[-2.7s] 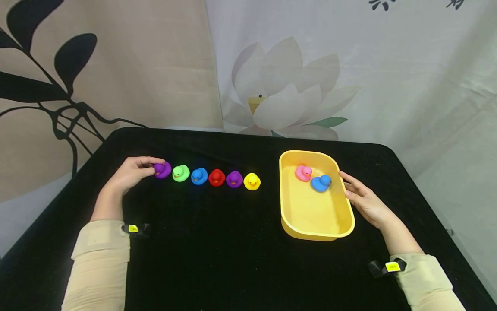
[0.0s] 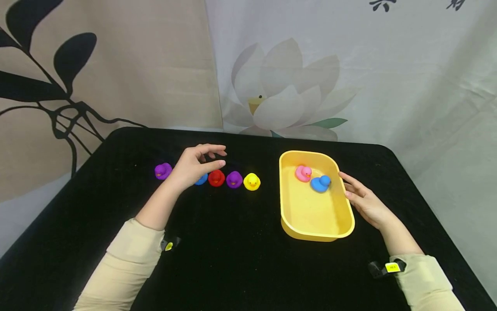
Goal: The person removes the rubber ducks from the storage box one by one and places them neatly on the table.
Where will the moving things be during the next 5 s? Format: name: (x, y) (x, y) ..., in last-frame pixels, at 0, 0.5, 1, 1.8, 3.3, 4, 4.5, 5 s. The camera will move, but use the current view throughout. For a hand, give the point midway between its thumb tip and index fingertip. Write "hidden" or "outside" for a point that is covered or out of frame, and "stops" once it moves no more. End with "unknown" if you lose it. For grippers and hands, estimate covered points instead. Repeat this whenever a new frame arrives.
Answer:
left hand: (220, 155) (250, 166) (276, 174) (298, 171) (305, 166) (304, 168) (306, 168) (308, 163)

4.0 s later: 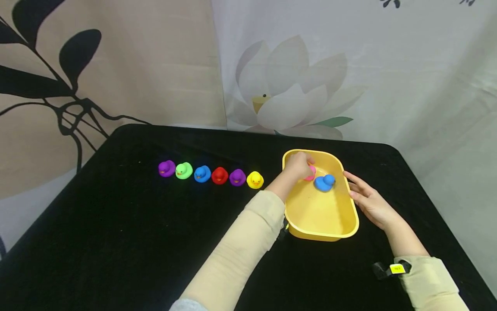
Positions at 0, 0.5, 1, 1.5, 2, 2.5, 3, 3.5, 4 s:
pink rubber duck: (310, 174) (312, 173) (314, 166) (315, 161) (318, 156) (311, 150) (296, 148) (271, 147) (241, 143)
left hand: (308, 168) (310, 168) (312, 163) (314, 157) (316, 152) (310, 146) (294, 145) (267, 145) (236, 140)

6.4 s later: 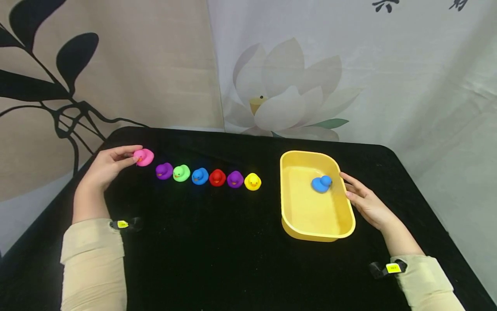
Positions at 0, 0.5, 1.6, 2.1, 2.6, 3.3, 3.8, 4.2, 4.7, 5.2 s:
pink rubber duck: (144, 157) (144, 166) (147, 170) stops
left hand: (137, 152) (137, 161) (141, 165) (139, 156) (148, 140) (177, 133) (206, 139) (232, 151) (254, 156) (286, 162)

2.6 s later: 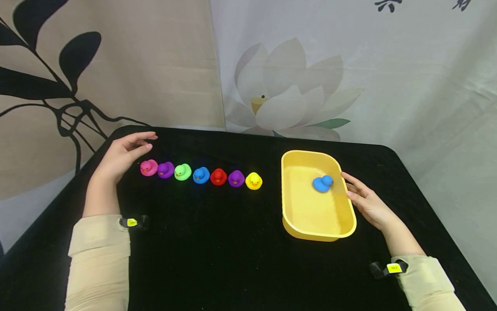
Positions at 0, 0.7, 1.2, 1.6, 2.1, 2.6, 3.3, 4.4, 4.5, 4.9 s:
left hand: (149, 139) (179, 132) (208, 138) (233, 150) (255, 156) (287, 162) (317, 171) (323, 177) (324, 179) (325, 181)

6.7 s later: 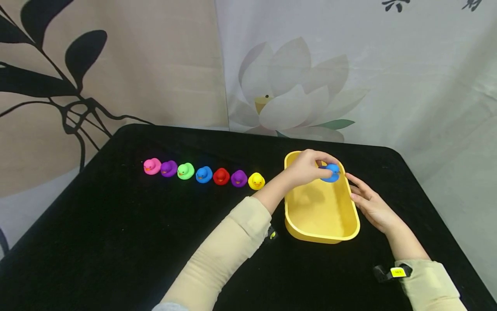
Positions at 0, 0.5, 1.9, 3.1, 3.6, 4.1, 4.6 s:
blue rubber duck: (330, 173) (319, 171) (260, 168) (191, 162) (165, 157) (146, 152) (136, 153)
left hand: (331, 168) (319, 167) (255, 163) (186, 159) (160, 153) (141, 146) (132, 144)

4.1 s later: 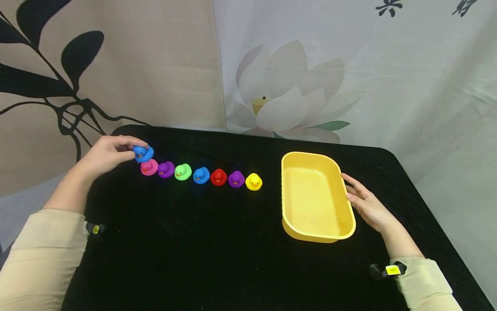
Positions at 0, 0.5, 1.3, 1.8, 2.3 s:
blue rubber duck: (143, 153) (133, 154) (130, 163) (132, 167) (132, 167)
left hand: (138, 147) (129, 145) (126, 156) (129, 159) (129, 159)

